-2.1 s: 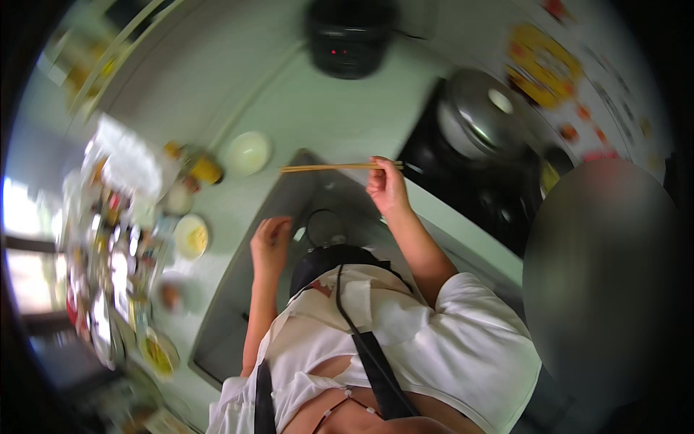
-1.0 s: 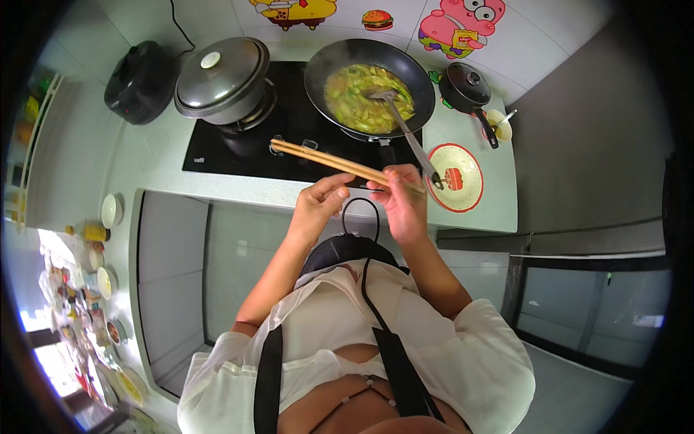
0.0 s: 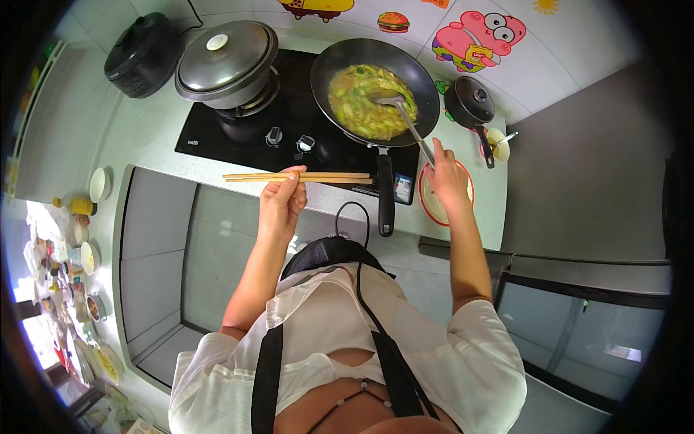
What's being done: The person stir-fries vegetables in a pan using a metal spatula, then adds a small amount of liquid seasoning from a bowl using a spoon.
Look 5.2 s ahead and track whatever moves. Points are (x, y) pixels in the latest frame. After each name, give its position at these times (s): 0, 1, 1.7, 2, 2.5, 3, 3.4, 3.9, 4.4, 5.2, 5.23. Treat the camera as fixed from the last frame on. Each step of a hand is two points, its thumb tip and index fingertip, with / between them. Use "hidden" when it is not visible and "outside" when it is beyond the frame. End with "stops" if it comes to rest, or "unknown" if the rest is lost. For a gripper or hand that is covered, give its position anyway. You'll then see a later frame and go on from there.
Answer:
pair of wooden chopsticks: (298, 177) (298, 196) (304, 191) (299, 195) (299, 191) (305, 182) (300, 185) (292, 194) (296, 189) (303, 181) (303, 181)
metal spatula: (412, 126) (424, 84) (449, 84) (428, 106) (394, 82) (446, 83) (427, 80) (424, 70) (390, 85) (441, 112) (433, 106)
left hand: (293, 172)/(303, 168) (291, 195)/(299, 190) (296, 189)/(304, 184) (290, 193)/(298, 188) (292, 189)/(300, 184) (298, 180)/(305, 175) (294, 183)/(301, 178) (284, 193)/(291, 187) (287, 187)/(295, 181) (295, 179)/(302, 173) (295, 179)/(302, 173)
right hand: (429, 171)/(438, 143) (453, 92)/(451, 83) (479, 82)/(475, 75) (463, 106)/(458, 103) (436, 87)/(429, 73) (481, 91)/(478, 81) (457, 89)/(456, 81) (456, 78)/(454, 68) (439, 91)/(423, 84) (488, 119)/(475, 112) (484, 118)/(471, 110)

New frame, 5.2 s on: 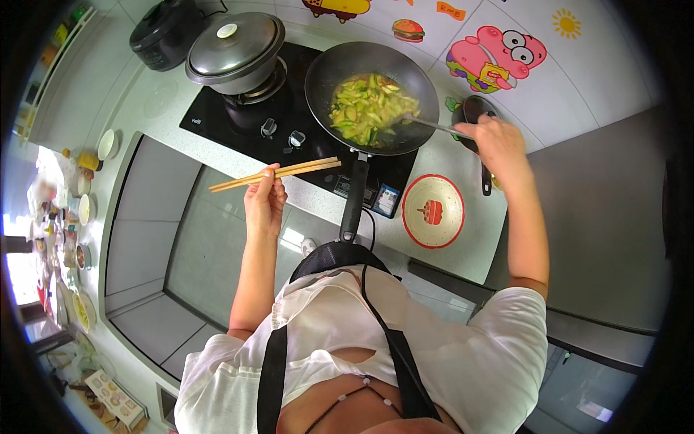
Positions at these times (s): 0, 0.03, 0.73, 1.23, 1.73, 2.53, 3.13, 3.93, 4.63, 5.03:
pair of wooden chopsticks: (275, 174) (275, 173) (268, 181) (264, 183) (270, 180) (278, 178) (272, 178) stops
metal spatula: (430, 124) (423, 117) (421, 90) (428, 91) (383, 98) (439, 120) (428, 128) (418, 115) (402, 109) (411, 114)
left hand: (268, 170)/(276, 165) (268, 170)/(277, 166) (261, 177)/(270, 172) (256, 180)/(265, 176) (262, 177)/(271, 173) (271, 175)/(279, 171) (265, 176)/(274, 171) stops
right hand: (479, 137)/(466, 128) (476, 135)/(463, 125) (478, 107)/(463, 97) (466, 118)/(459, 102) (429, 125)/(415, 111) (492, 133)/(479, 130) (486, 144)/(471, 133) (454, 150)/(443, 134) (430, 124)/(423, 121) (458, 139)/(451, 129)

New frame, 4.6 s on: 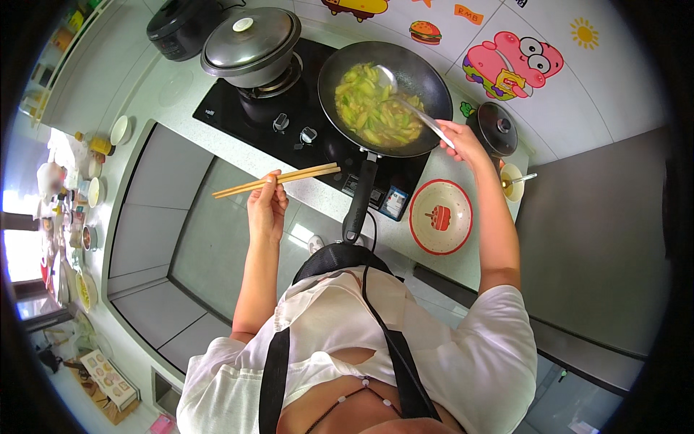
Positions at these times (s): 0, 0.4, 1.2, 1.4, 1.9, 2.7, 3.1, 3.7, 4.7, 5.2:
metal spatula: (416, 112) (424, 117) (415, 119) (413, 111) (461, 116) (418, 110) (411, 121) (438, 135) (429, 114) (443, 120)
right hand: (443, 128)/(437, 125) (470, 145)/(464, 134) (452, 141)/(447, 134) (465, 143)/(461, 128) (496, 129)/(492, 122) (464, 137)/(460, 122) (462, 146)/(455, 130) (497, 159)/(488, 144) (475, 136)/(466, 124) (502, 140)/(490, 128)

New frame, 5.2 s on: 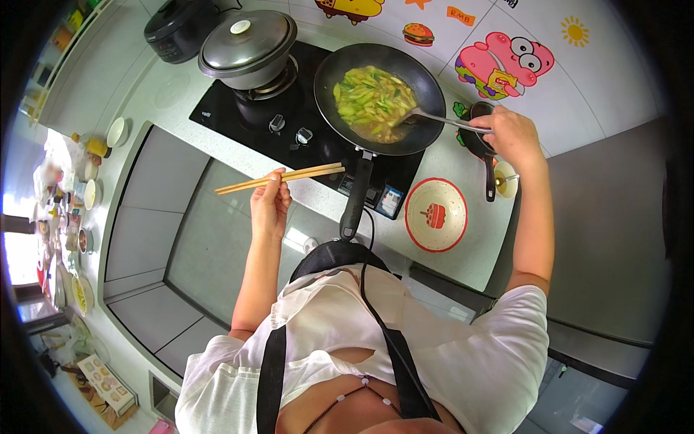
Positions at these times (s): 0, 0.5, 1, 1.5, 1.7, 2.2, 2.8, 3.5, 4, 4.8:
metal spatula: (436, 118) (405, 117) (391, 97) (402, 98) (415, 98) (430, 128) (423, 142) (438, 121) (438, 118) (427, 121)
right hand: (494, 137)/(482, 124) (462, 134)/(454, 121) (450, 124)/(432, 111) (445, 135)/(427, 119) (450, 142)/(439, 125) (446, 177)/(446, 155) (466, 194)/(457, 174) (500, 160)/(485, 142) (492, 156)/(482, 138) (463, 164)/(455, 145)

